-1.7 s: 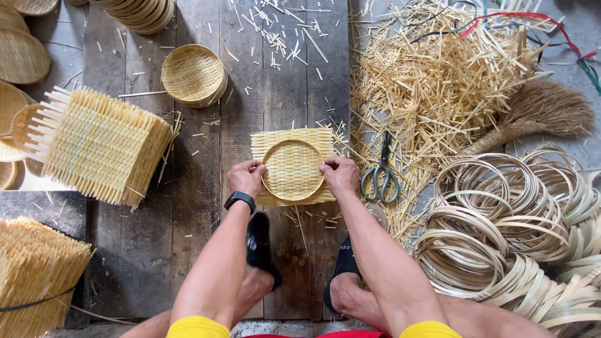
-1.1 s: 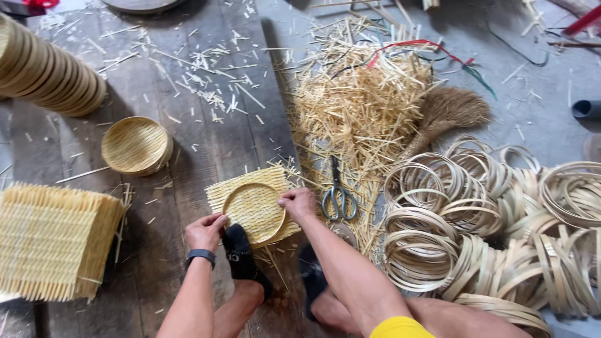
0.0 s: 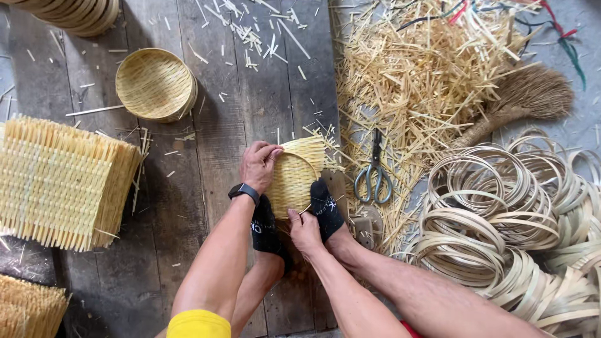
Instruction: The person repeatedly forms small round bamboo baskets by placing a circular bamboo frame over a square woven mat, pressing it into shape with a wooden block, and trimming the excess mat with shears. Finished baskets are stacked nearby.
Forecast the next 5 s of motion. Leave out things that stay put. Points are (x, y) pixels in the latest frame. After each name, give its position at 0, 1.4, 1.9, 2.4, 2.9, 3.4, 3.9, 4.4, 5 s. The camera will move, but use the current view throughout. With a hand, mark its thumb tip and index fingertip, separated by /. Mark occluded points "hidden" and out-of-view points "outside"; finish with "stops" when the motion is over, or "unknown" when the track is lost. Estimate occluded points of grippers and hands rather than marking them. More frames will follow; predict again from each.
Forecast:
woven bamboo mat: (295, 178) (300, 172) (284, 184) (294, 179) (296, 175) (298, 176) (297, 177) stops
round wooden mold block: hidden (284, 165) (286, 184) (296, 176) (300, 174) (301, 177) stops
metal shears: (374, 170) (374, 170) (366, 162) (362, 179) (343, 177) (346, 171) stops
left hand: (280, 149)/(279, 147) (291, 193)/(294, 190) (304, 191)/(265, 166) (297, 196)/(293, 153) (318, 185)/(294, 158) (316, 192)/(304, 162) (320, 193)/(297, 156) (318, 197)/(313, 158) (306, 197)/(299, 161)
right hand: (286, 202)/(288, 217) (380, 173)/(389, 176) (358, 185)/(375, 174) (347, 186)/(358, 196) (355, 181)/(362, 179) (361, 171)/(366, 171) (351, 178)/(365, 165) (353, 176)/(361, 167) (356, 174)/(365, 168)

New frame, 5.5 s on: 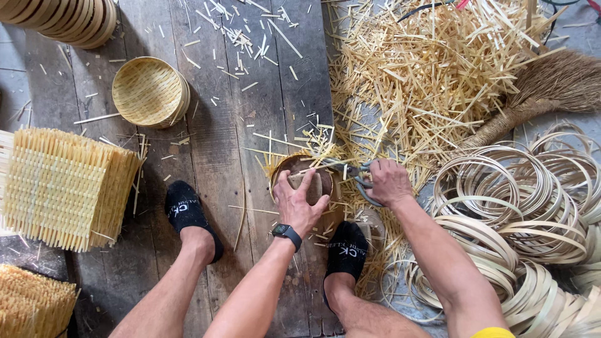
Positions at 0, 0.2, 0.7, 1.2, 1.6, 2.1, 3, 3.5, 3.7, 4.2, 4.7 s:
woven bamboo mat: (302, 183) (303, 184) (301, 187) (303, 187) (304, 188) (303, 191) (311, 203) (307, 204) (309, 206) (305, 205) (299, 203)
bamboo ring frame: (302, 184) (303, 185) (301, 187) (303, 188) (304, 189) (303, 192) (311, 203) (307, 204) (309, 206) (305, 205) (299, 203)
round wooden mold block: (306, 184) (306, 185) (303, 188) (303, 188) (304, 189) (304, 192) (308, 210) (307, 206) (309, 206) (305, 202) (301, 203)
metal shears: (355, 172) (349, 171) (351, 174) (352, 176) (349, 175) (351, 176) (383, 150) stops
left hand: (326, 201)/(314, 169) (319, 208)/(318, 177) (318, 208)/(308, 171) (318, 206)/(310, 169) (315, 212)/(319, 176) (305, 219)/(324, 187) (303, 177)/(301, 171) (282, 195)/(280, 193) (284, 201)/(282, 198) (284, 216)/(284, 211) (282, 216)/(281, 210)
right hand: (367, 178)/(379, 172) (368, 175)/(372, 171) (367, 173)/(373, 171) (373, 180)/(377, 174) (367, 179)/(371, 174) (369, 176)/(376, 178) (330, 194)/(334, 190) (333, 200)/(341, 200) (335, 198)/(338, 199) (331, 203)/(332, 206) (329, 201)/(331, 204)

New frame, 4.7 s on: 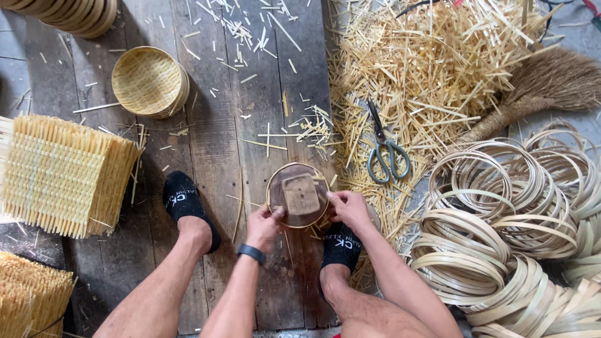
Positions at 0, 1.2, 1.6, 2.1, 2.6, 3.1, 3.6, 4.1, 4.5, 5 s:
woven bamboo mat: (298, 195) (273, 184) (204, 103) (149, 77) (144, 80) stops
bamboo ring frame: (298, 195) (274, 183) (204, 103) (149, 77) (144, 80) stops
round wooden mold block: (300, 195) (326, 201) (330, 199) (332, 203) (310, 177) (326, 181) (296, 175) hidden hidden hidden
woven bamboo mat: (51, 177) (51, 177) (51, 177) (51, 177) (51, 177) (49, 166) (140, 104) (293, 180) (291, 184) (292, 186)
left hand: (280, 208)/(280, 203) (311, 187)/(291, 166) (213, 144)/(222, 132) (167, 111)/(173, 101) (167, 124)/(135, 97) (97, 172)/(72, 161) (172, 162)/(168, 145) (265, 188)/(240, 176) (260, 192)/(253, 184) (242, 185)/(224, 174)
right hand: (328, 194)/(330, 197) (343, 206)/(330, 195) (350, 205)/(335, 197) (352, 206)/(341, 193) (329, 181)/(316, 179) (346, 184)/(342, 185) (349, 170)/(337, 168) (326, 180)/(331, 171) (327, 183)/(334, 172) (498, 213)/(506, 198)

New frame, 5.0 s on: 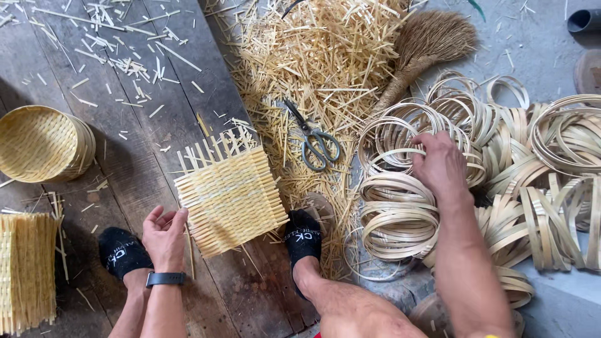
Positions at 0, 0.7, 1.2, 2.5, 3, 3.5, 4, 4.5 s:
bamboo ring frame: hidden (485, 148) (470, 138) (261, 215) (255, 207) (237, 197) (238, 189) (233, 189)
left hand: (183, 211)/(162, 207) (169, 221)/(149, 217) (167, 217)/(143, 212) (208, 177)/(233, 189) (209, 175)/(208, 194) (182, 186)/(184, 185) (205, 198)/(201, 194) (201, 194)/(200, 190)
right hand: (413, 157)/(416, 142) (524, 125)/(522, 128) (513, 120)/(506, 108) (255, 182)/(254, 172) (273, 166)/(275, 189) (271, 177)/(270, 175) (261, 171)/(261, 167) (255, 171)/(257, 166)

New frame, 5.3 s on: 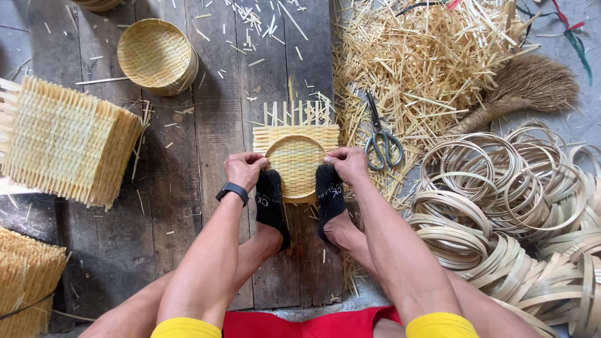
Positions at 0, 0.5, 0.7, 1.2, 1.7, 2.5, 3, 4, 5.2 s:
metal shears: (379, 134) (379, 134) (379, 134) (379, 134) (379, 134) (379, 134) (379, 134) (373, 132) (330, 179)
left hand: (266, 160)/(263, 155) (296, 135)/(296, 129) (295, 137)/(295, 135) (294, 142)/(291, 141) (292, 134)/(284, 142) (283, 129)/(274, 125) (267, 151)/(266, 158) (274, 199)/(278, 192) (299, 186)/(283, 151)
right hand: (322, 157)/(327, 151) (287, 200)/(286, 156) (283, 197)/(283, 162) (300, 144)/(297, 140) (305, 131)/(310, 129) (289, 119)/(290, 129) (262, 140)/(281, 145) (368, 154)/(380, 148) (317, 190)/(326, 199)

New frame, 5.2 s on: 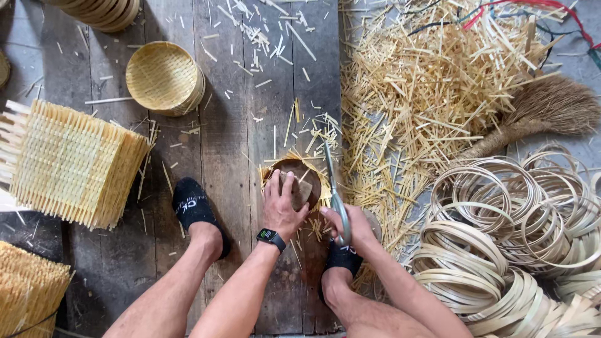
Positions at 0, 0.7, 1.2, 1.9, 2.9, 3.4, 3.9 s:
round wooden mold block: (295, 187) (299, 186) (305, 193) stops
metal shears: (336, 200) (349, 189) (350, 185) (352, 183) (346, 180) (343, 179) (341, 179)
woven bamboo mat: (295, 187) (301, 186) (307, 193) (305, 189) stops
bamboo ring frame: (294, 187) (299, 186) (305, 192) stops
left hand: (305, 207)/(289, 172) (312, 205)/(286, 171) (309, 212)/(301, 171) (306, 207)/(294, 172) (315, 209)/(290, 173) (310, 215)/(304, 173) (312, 212)/(304, 172)
right hand: (322, 213)/(332, 221) (361, 193)/(371, 190) (358, 187)/(370, 182) (365, 186)/(370, 182) (355, 190)/(370, 181) (358, 189)/(366, 182) (360, 184)/(364, 178)

